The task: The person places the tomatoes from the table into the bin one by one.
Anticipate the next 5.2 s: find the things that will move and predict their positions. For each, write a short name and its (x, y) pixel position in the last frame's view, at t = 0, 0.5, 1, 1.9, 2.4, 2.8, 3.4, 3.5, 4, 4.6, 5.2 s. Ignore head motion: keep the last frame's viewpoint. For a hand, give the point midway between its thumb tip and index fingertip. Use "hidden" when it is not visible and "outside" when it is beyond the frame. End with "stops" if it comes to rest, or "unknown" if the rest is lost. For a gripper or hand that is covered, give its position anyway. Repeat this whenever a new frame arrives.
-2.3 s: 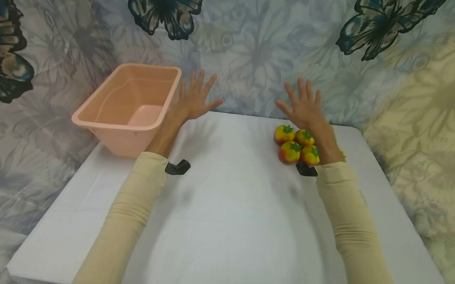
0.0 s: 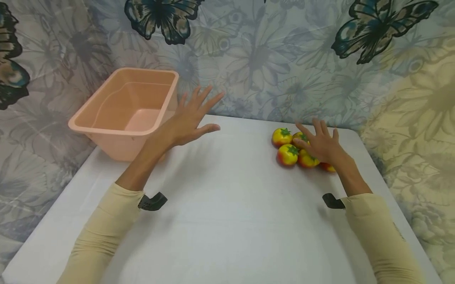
peach plastic bin: (127, 113) (127, 113) (127, 113) (128, 113) (128, 113) (144, 115) (196, 119) (203, 120) (228, 121) (241, 120) (240, 120)
left hand: (227, 110) (196, 115) (153, 119) (127, 138) (131, 138) (147, 141) (202, 147) (210, 148) (242, 149) (257, 145) (249, 145)

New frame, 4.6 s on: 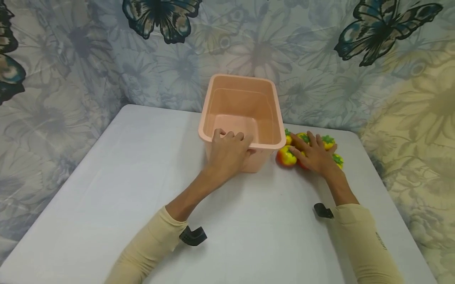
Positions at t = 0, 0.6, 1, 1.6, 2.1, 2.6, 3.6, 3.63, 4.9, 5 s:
left hand: (257, 147) (249, 147) (249, 147) (238, 126) (221, 116) (219, 119) (220, 127) stops

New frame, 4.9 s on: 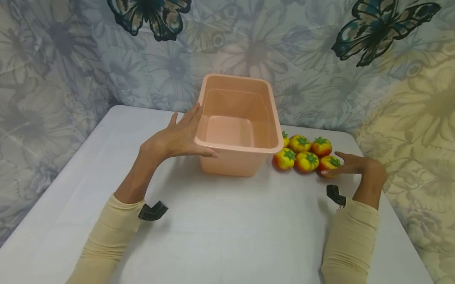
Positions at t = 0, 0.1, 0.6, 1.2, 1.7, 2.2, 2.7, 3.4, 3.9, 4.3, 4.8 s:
yellow-red tomato: (329, 166) (329, 166) (334, 168) (351, 147) (350, 139) (353, 128) (345, 117) (296, 113) (245, 145) stops
right hand: (337, 163) (337, 164) (343, 165) (357, 149) (353, 139) (355, 129) (350, 114) (301, 110) (281, 116) (290, 112) (304, 109)

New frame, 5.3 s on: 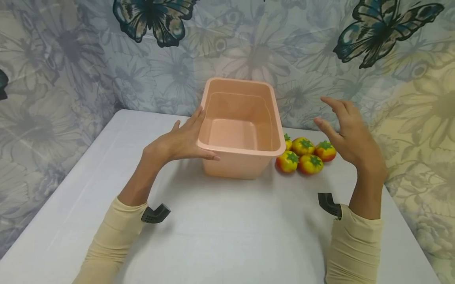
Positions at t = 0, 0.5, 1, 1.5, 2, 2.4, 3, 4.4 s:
yellow-red tomato: (326, 151) (326, 151) (326, 151) (326, 151) (326, 151) (326, 151) (326, 151) (344, 134)
right hand: (326, 108) (344, 107) (348, 110) (347, 115) (351, 124) (349, 131) (337, 142) (349, 133)

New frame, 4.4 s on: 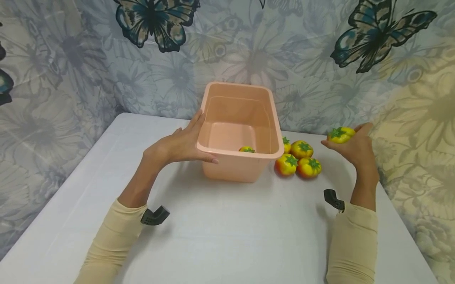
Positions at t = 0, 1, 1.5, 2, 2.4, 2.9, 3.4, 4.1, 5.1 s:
yellow-red tomato: (341, 136) (349, 119) (340, 116) (323, 118) (307, 117) (257, 130) (216, 147) stops
right hand: (346, 136) (346, 112) (341, 111) (321, 115) (311, 112) (280, 122) (282, 121) (304, 119) (325, 135)

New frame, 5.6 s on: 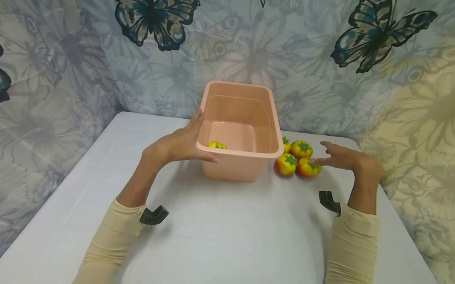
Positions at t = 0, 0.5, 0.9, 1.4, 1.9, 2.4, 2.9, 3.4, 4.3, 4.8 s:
yellow-red tomato: (308, 167) (308, 167) (311, 168) (320, 158) (323, 141) (323, 128) (320, 125) (306, 121) (243, 148) hidden
right hand: (323, 152) (317, 167) (319, 171) (326, 162) (329, 141) (325, 123) (318, 122) (309, 121) (285, 116) (301, 109)

